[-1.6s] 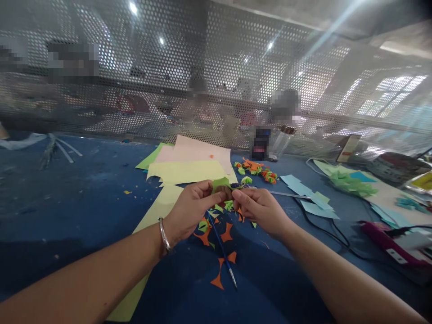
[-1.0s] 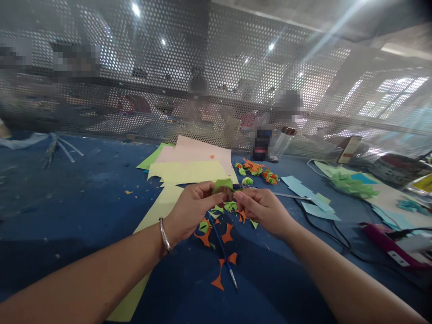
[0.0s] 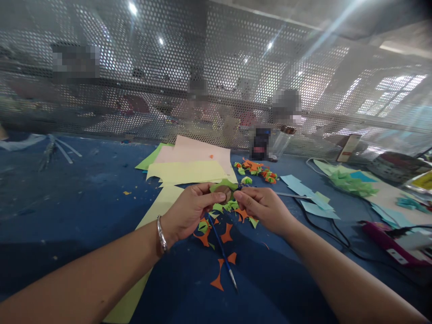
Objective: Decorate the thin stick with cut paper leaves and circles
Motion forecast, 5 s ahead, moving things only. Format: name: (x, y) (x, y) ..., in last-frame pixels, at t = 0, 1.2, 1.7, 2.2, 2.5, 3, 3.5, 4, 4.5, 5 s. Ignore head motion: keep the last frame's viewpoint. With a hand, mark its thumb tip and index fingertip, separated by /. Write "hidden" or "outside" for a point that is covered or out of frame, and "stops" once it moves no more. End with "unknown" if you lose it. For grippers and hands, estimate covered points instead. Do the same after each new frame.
green paper circle cutout: (224, 186) (225, 187) (224, 190) (223, 192) (223, 192) (224, 195) (226, 195) (228, 198) (220, 192) (228, 203)
small brown cardboard circle: (223, 193) (223, 192) (223, 195) (223, 196) (223, 197) (223, 200) (224, 200) (226, 204) (217, 193) (227, 209)
dark red-handled scissors: (238, 190) hidden hidden hidden hidden hidden hidden hidden (236, 201) (242, 195)
left hand: (229, 196)/(229, 193) (228, 194)/(234, 189) (227, 199)/(235, 192) (228, 200)/(233, 197) (227, 202)/(230, 203) (227, 205)/(230, 206) (228, 208)/(234, 205) (230, 209)/(235, 209) (223, 194)/(224, 197) (234, 212)/(233, 221)
right hand: (236, 194)/(245, 211) (235, 195)/(249, 211) (234, 198)/(253, 211) (234, 200)/(253, 211) (233, 201)/(253, 212) (233, 203)/(251, 214) (233, 203)/(250, 214) (233, 206)/(249, 216) (230, 208)/(244, 214) (233, 204)/(240, 205)

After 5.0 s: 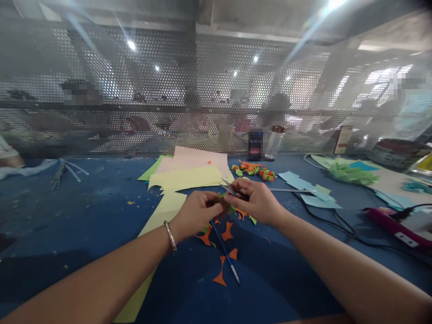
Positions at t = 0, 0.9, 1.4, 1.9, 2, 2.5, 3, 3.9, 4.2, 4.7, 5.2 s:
green paper circle cutout: (221, 198) (220, 194) (213, 184) (217, 188) stops
small brown cardboard circle: (221, 203) (217, 195) (209, 186) (216, 192) (218, 193) stops
left hand: (228, 206)/(228, 215) (225, 197)/(224, 199) (216, 185)/(215, 187) (224, 193)/(224, 196) (226, 196)/(226, 200) (225, 196)/(226, 199) (224, 196)/(227, 199) (224, 196)/(227, 199) (224, 197)/(228, 199) (224, 198)/(222, 204) (224, 198)/(215, 206)
right hand: (226, 198)/(233, 199) (228, 192)/(236, 196) (226, 192)/(230, 207) (226, 191)/(232, 207) (226, 191)/(234, 207) (227, 193)/(234, 209) (228, 192)/(234, 209) (228, 192)/(235, 209) stops

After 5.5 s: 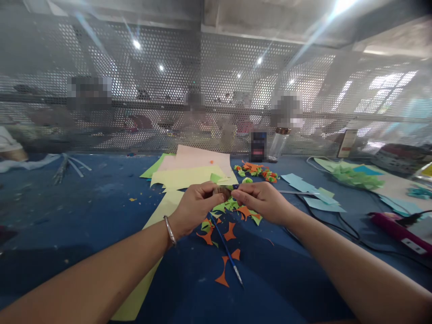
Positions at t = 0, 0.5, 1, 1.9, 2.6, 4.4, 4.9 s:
green paper circle cutout: (223, 189) hidden hidden hidden (234, 239) stops
small brown cardboard circle: (223, 193) (223, 194) (223, 196) (234, 239) hidden (208, 228) (208, 228)
large brown cardboard circle: hidden hidden hidden (196, 203) (232, 227) (230, 194) (229, 193)
dark red-handled scissors: hidden (234, 185) (244, 191) (261, 202) hidden (252, 235) (252, 235)
left hand: (228, 197)/(219, 204) (226, 200)/(229, 203) (228, 201)/(221, 211) (240, 233)/(237, 222) (237, 237)/(238, 226) (175, 169)/(173, 164) (175, 165)/(173, 162)
right hand: (232, 194)/(245, 207) (234, 189)/(249, 201) (231, 197)/(242, 208) (249, 170)/(254, 186) (236, 214)/(247, 216) (233, 197)/(243, 203) (233, 196)/(241, 201)

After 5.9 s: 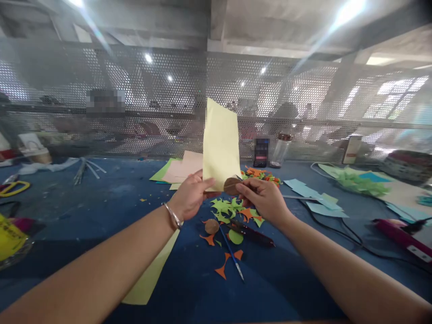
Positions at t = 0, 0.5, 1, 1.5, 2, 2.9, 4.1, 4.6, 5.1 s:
large brown cardboard circle: (232, 185) (232, 193) (228, 195) (222, 191) (226, 193) (224, 196) (229, 197) (229, 197) (222, 194)
wide pale yellow paper sheet: (221, 148) (216, 171) (207, 188) (205, 188) (209, 189) (205, 190) (213, 187) stops
left hand: (220, 178)/(223, 170) (220, 195)/(227, 183) (223, 196)/(230, 196) (221, 192)/(226, 191) (217, 189)/(227, 188) (230, 197)/(232, 198) (217, 195)/(226, 191) (228, 198)/(228, 192) (224, 193)/(228, 190)
right hand: (238, 185)/(240, 195) (232, 189)/(236, 195) (228, 194)/(233, 194) (229, 197)/(230, 189) (228, 204)/(228, 184) (233, 207)/(228, 193) (224, 205)/(234, 190) (227, 205)/(234, 193) (229, 199)/(233, 190)

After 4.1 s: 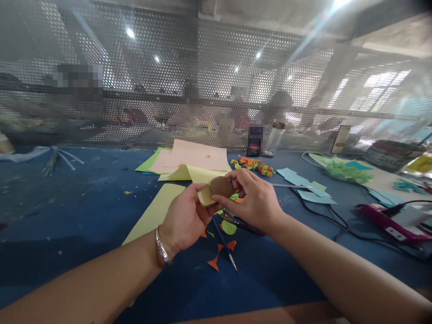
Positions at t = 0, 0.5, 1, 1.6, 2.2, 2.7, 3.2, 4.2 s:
large brown cardboard circle: (221, 188) (221, 188) (214, 185) (216, 184) (208, 180) (206, 181) (212, 182) (213, 181)
dark red-handled scissors: (245, 225) (245, 225) (245, 225) (245, 225) (245, 224) (241, 207) (229, 205) (232, 188)
wide pale yellow paper sheet: (203, 177) (202, 179) (199, 177) (201, 175) (194, 175) stops
left hand: (208, 186)/(218, 182) (220, 189)/(221, 183) (216, 185)/(220, 181) (221, 186)/(225, 178) (212, 181)/(211, 175) (210, 181)/(207, 174) (215, 183)/(216, 176) (216, 182)/(216, 170)
right hand: (216, 197)/(227, 181) (218, 197)/(226, 184) (221, 190)/(225, 180) (225, 184)/(228, 189) (238, 223)/(243, 221) (238, 211)/(245, 210) (230, 197)/(226, 199) (227, 175)/(232, 189)

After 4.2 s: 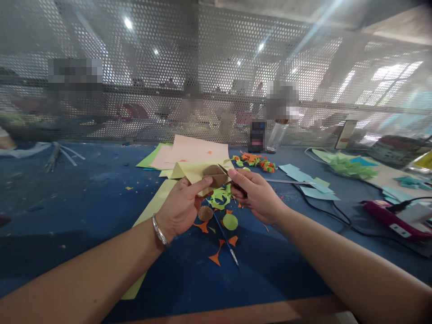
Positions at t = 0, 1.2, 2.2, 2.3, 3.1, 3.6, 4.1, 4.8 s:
large brown cardboard circle: (215, 176) (216, 179) (210, 178) (211, 179) (209, 178) (204, 177) (213, 186) (203, 175)
wide pale yellow paper sheet: (195, 171) (199, 169) (203, 162) (203, 162) (205, 161) (206, 158) (209, 167) (202, 157)
left hand: (218, 177)/(217, 165) (219, 179)/(220, 171) (212, 177)/(212, 170) (212, 177)/(213, 169) (210, 176)/(202, 161) (206, 174)/(197, 160) (218, 184)/(209, 163) (212, 173)/(210, 168)
right hand: (229, 170)/(233, 185) (228, 171)/(236, 184) (227, 174)/(235, 188) (228, 174)/(235, 188) (227, 175)/(236, 189) (225, 175)/(233, 190) (219, 185)/(227, 187) (226, 173)/(228, 192)

